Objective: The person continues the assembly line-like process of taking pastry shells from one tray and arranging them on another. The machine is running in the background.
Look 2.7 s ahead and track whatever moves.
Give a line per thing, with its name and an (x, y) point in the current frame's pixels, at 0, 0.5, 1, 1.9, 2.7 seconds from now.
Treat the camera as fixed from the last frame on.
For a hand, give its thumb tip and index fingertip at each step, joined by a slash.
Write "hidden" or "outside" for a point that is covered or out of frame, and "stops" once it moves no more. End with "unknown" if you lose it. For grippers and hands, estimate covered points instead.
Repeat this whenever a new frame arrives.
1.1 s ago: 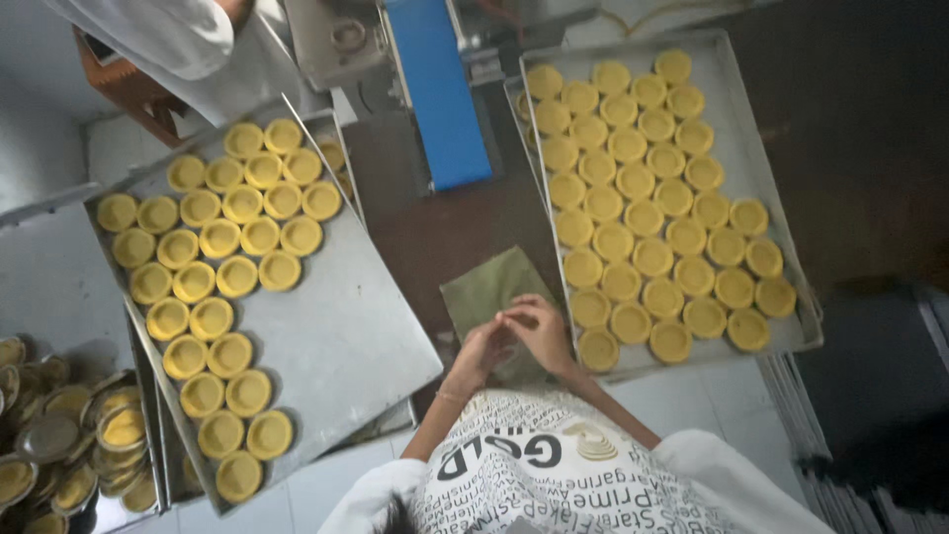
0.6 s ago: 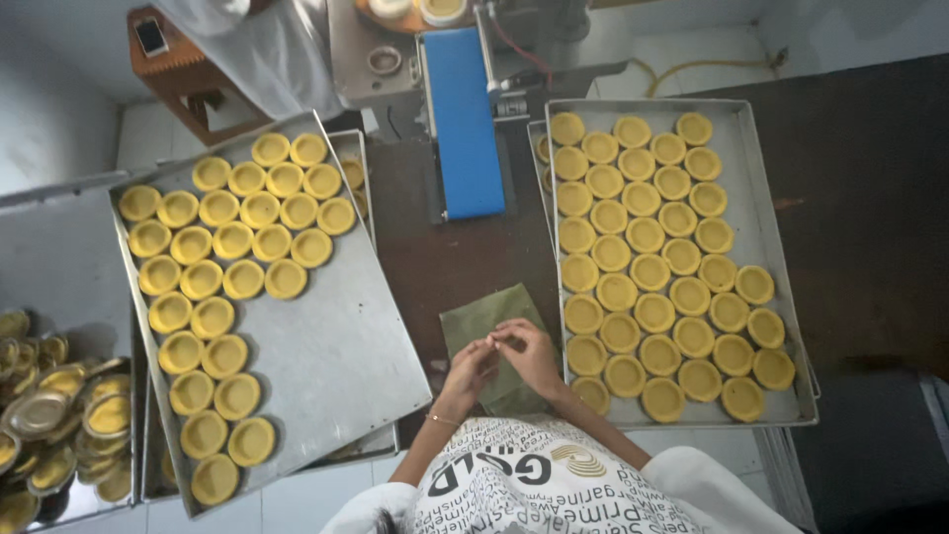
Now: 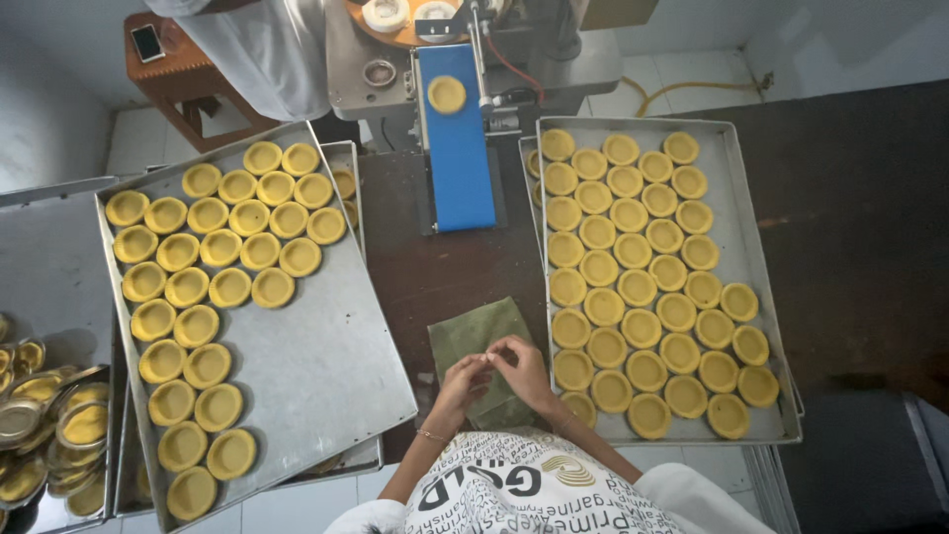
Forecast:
yellow pastry shell in a round tin: (446, 95) (446, 95) (446, 95) (553, 314) (487, 479)
left hand: (485, 359)/(491, 361) (462, 299)/(463, 295) (458, 221)/(454, 231) (531, 331)/(541, 301) (500, 400)/(493, 375)
right hand: (491, 352)/(489, 351) (490, 362)/(487, 352) (497, 374)/(497, 386) (503, 295)/(535, 239) (453, 399)/(468, 339)

